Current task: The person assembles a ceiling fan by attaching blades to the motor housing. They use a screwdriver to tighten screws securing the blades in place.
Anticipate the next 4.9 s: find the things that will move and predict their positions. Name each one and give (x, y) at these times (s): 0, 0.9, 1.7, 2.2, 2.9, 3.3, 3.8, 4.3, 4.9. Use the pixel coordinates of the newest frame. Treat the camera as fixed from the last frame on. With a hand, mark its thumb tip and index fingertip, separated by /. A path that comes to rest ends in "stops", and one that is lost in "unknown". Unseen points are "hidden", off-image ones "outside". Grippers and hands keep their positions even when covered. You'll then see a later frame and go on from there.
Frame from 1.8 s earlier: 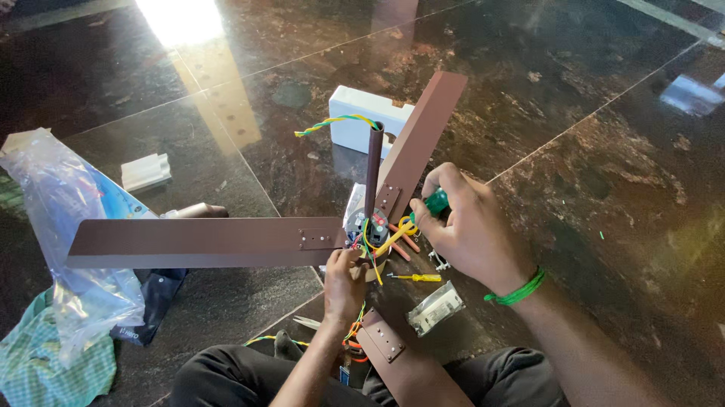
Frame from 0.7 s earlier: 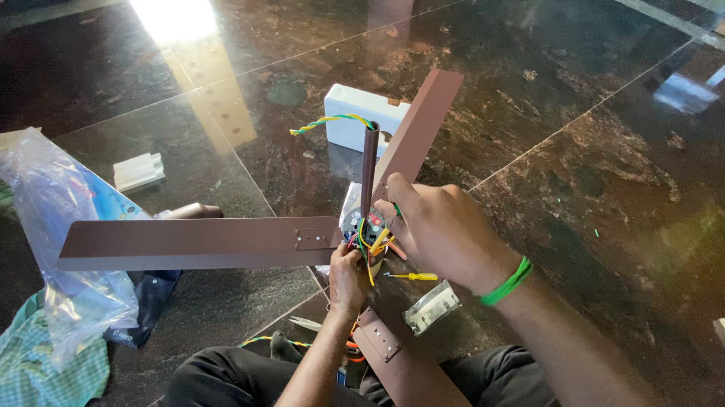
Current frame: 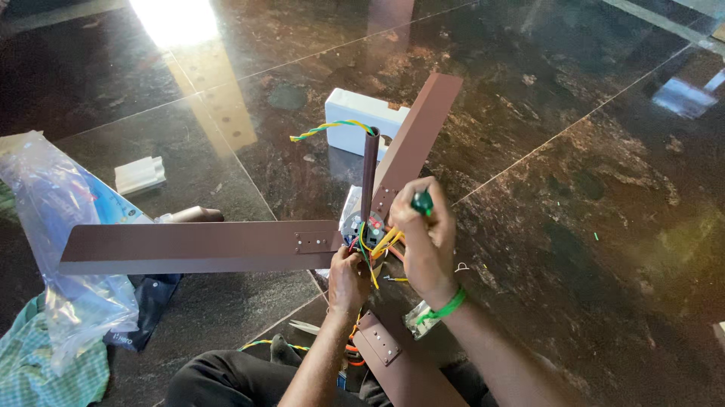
right hand: (404, 202)/(403, 213) (372, 187)/(412, 194) (388, 214)/(419, 209) (388, 221)/(415, 194) (393, 236)/(393, 210) (400, 244)/(393, 223) (406, 244)/(396, 228) (406, 239)/(397, 220) (409, 236)/(400, 202)

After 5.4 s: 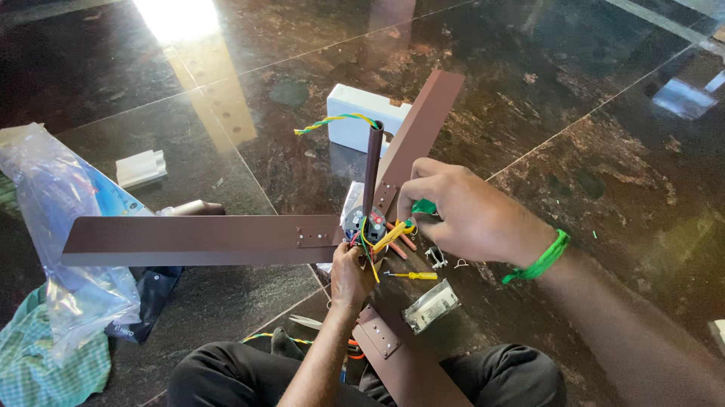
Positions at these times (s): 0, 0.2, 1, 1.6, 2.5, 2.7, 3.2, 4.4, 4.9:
green-handled screwdriver with yellow shaft: (408, 222) (408, 224) (399, 229) (388, 231) (404, 228) (425, 215) (526, 242) (440, 281) (440, 281)
left hand: (380, 258)/(369, 250) (377, 259)/(368, 251) (373, 258)/(367, 253) (376, 261)/(366, 252) (373, 255)/(366, 253) (371, 253)/(367, 251) (371, 253)/(366, 252) (373, 258)/(369, 247) (364, 260)/(363, 249)
right hand: (417, 225)/(409, 215) (406, 209)/(434, 189) (410, 221)/(406, 203) (416, 226)/(403, 218) (433, 228)/(419, 220) (448, 208)/(442, 194) (569, 227)/(577, 228) (418, 263)/(422, 262) (370, 253)/(376, 249)

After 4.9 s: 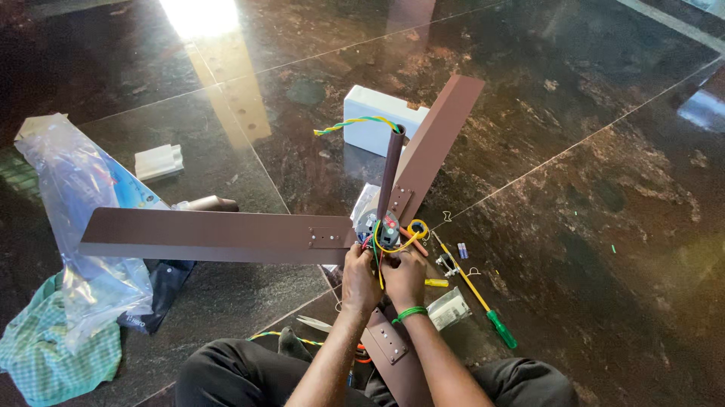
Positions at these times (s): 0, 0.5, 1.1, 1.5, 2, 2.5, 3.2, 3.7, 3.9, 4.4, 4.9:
right hand: (381, 258)/(388, 254) (382, 259)/(389, 255) (388, 260)/(391, 252) (416, 291)/(420, 291) (483, 292)/(482, 287) (456, 285)/(459, 277) (396, 280)/(396, 279) (435, 278)/(441, 278) (449, 281)/(452, 280) (416, 267)/(418, 259) (393, 258)/(394, 248)

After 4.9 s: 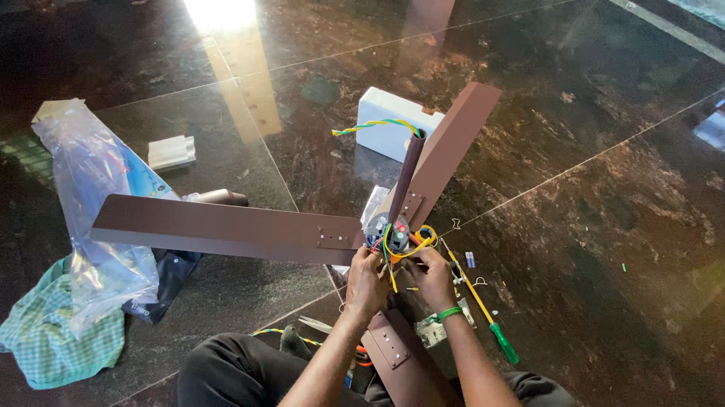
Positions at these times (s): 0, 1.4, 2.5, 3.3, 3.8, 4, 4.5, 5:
brown fan blade: (411, 373) (411, 373) (426, 355) (443, 343) stops
left hand: (394, 269)/(390, 252) (392, 272)/(389, 250) (379, 272)/(381, 250) stops
right hand: (404, 263)/(406, 253) (409, 264)/(413, 253) (439, 333)/(442, 325) (445, 294)/(444, 292) (441, 293)/(441, 290) stops

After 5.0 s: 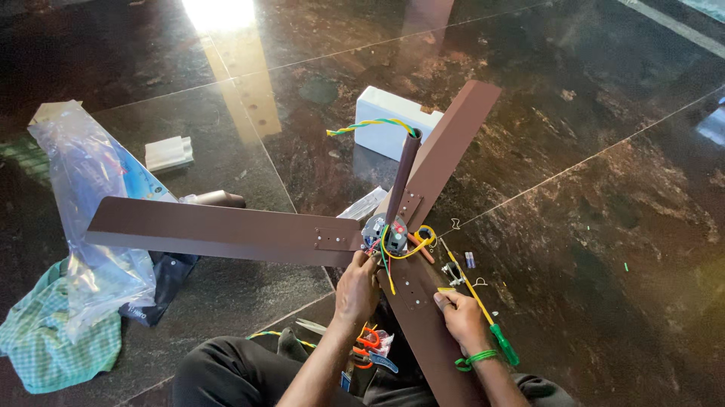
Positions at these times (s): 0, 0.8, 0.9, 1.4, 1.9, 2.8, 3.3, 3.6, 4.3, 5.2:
left hand: (376, 273)/(379, 255) (393, 304)/(391, 279) (396, 305)/(395, 279) (402, 308)/(396, 279) (405, 307)/(400, 277) (401, 309)/(393, 284) (401, 309)/(395, 278) (401, 310)/(396, 279) (401, 310)/(396, 278) (401, 310)/(393, 283)
right hand: (436, 294)/(439, 291) (437, 293)/(440, 290) (437, 292)/(440, 290) (436, 295)/(440, 291) (508, 309)/(498, 294) (462, 262)/(461, 253) (406, 258)/(406, 247) (403, 258)/(406, 248) (399, 256)/(415, 245) (397, 257)/(417, 245)

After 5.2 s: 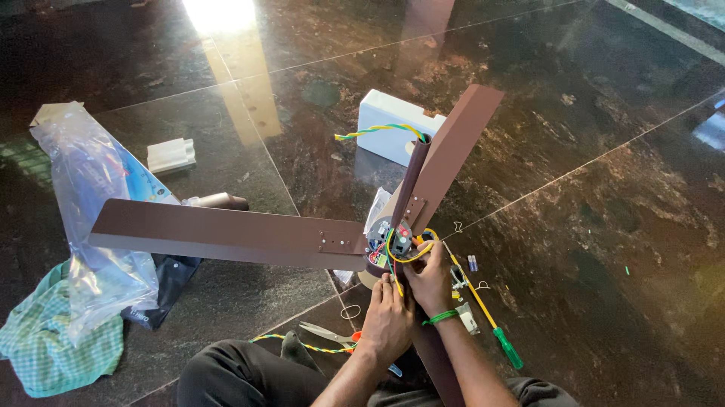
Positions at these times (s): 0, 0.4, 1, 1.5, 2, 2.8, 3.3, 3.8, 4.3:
right hand: (402, 261)/(421, 250) (402, 260)/(420, 247) (399, 255)/(410, 255) stops

